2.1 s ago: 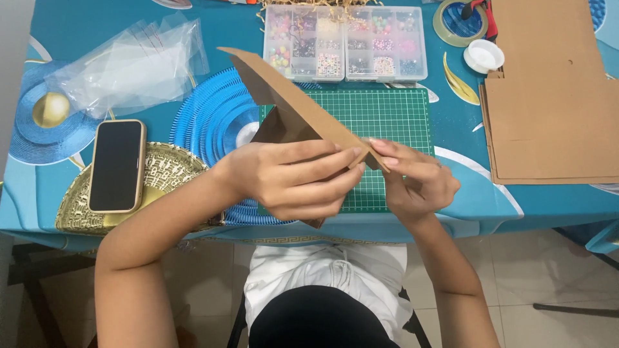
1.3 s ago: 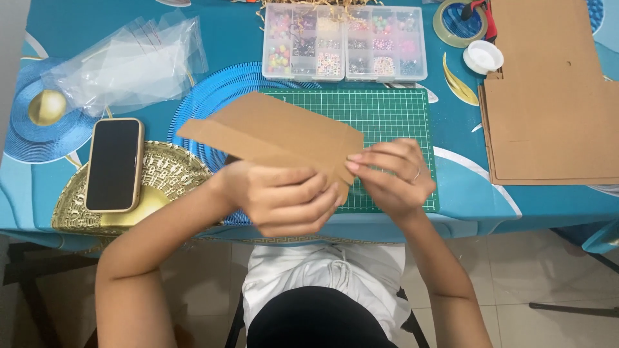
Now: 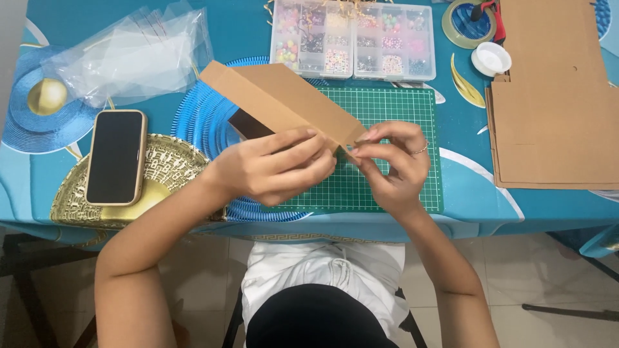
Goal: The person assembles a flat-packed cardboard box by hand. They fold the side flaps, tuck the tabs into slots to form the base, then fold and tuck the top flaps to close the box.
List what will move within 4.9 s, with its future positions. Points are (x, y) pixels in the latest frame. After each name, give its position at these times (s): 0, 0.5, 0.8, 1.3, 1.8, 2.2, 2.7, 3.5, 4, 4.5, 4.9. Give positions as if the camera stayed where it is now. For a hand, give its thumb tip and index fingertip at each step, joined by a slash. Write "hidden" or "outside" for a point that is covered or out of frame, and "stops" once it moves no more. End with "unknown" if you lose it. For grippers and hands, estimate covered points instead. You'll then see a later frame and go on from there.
brown cardboard box: (285, 111) (288, 108) (293, 102) (290, 103) (292, 101) (293, 100) (293, 103) (283, 114) (274, 119) stops
left hand: (327, 164)/(330, 163) (336, 166)/(322, 168) (337, 157)/(324, 162) (340, 161)/(349, 153) (344, 157)/(356, 152) (339, 155)/(348, 148) (345, 150)/(358, 153) (324, 150)/(315, 140) (319, 149)/(318, 147) (318, 152)/(317, 151) (327, 158)/(322, 154)
right hand: (354, 147)/(354, 151) (351, 152)/(353, 151) (360, 139)/(358, 140) (353, 143)/(354, 140) (350, 144)/(352, 144) (347, 140)/(347, 140) (354, 134)/(354, 138) (349, 135)/(351, 137) (341, 142)/(341, 144) (341, 146)/(342, 150) (343, 147)/(345, 152)

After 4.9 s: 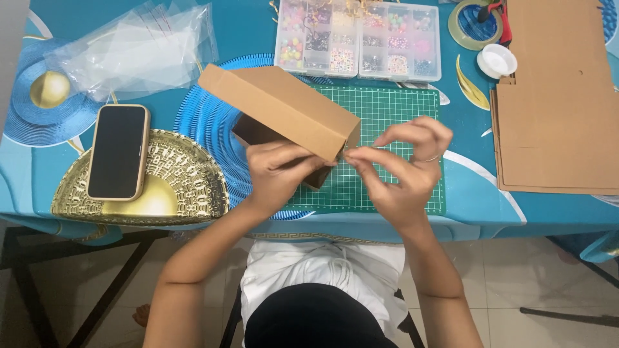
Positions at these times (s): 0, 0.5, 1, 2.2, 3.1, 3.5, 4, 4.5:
brown cardboard box: (285, 118) (286, 113) (287, 113) (275, 127) (382, 108) stops
left hand: (333, 157)/(328, 153) (337, 161)/(332, 169) (336, 170)/(324, 165) (331, 177)/(333, 164) (327, 129)/(334, 106) (335, 127)/(344, 109) (324, 121)/(338, 114) (322, 132)/(335, 130)
right hand: (349, 146)/(351, 152) (346, 156)/(349, 158) (342, 154)/(346, 160) (345, 157)/(343, 136) (420, 94)/(434, 70) (351, 137)/(344, 146) (359, 149)/(350, 151) (354, 140)/(355, 141)

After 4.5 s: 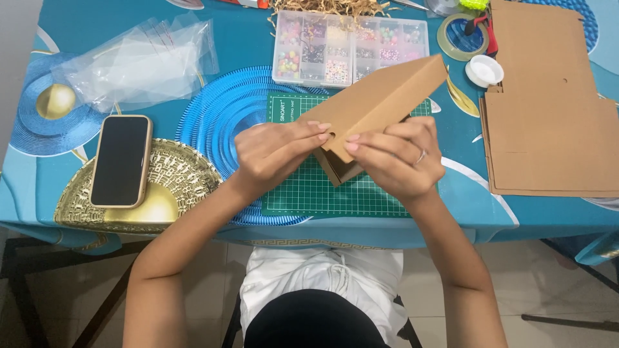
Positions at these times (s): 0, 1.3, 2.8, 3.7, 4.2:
left hand: (318, 140)/(329, 137) (338, 153)/(334, 154) (344, 163)/(342, 165) (346, 171)/(346, 171) (342, 162)/(341, 166)
right hand: (347, 146)/(348, 148) (364, 161)/(364, 127) (359, 160)/(364, 163) (369, 171)/(360, 164) (354, 168)/(356, 156)

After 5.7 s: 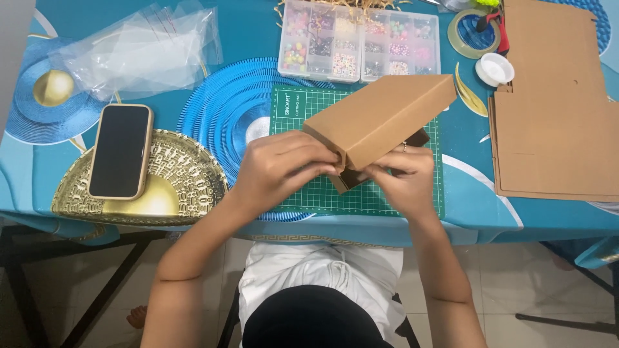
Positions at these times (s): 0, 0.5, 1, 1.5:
brown cardboard box: (377, 124) (370, 121) (367, 120) (362, 126)
left hand: (337, 166)/(339, 161) (356, 170)/(369, 157) (350, 172)/(361, 153) (330, 154)/(341, 131)
right hand: (354, 161)/(354, 158) (354, 158)/(351, 159) (344, 154)/(341, 156) (362, 158)/(372, 167)

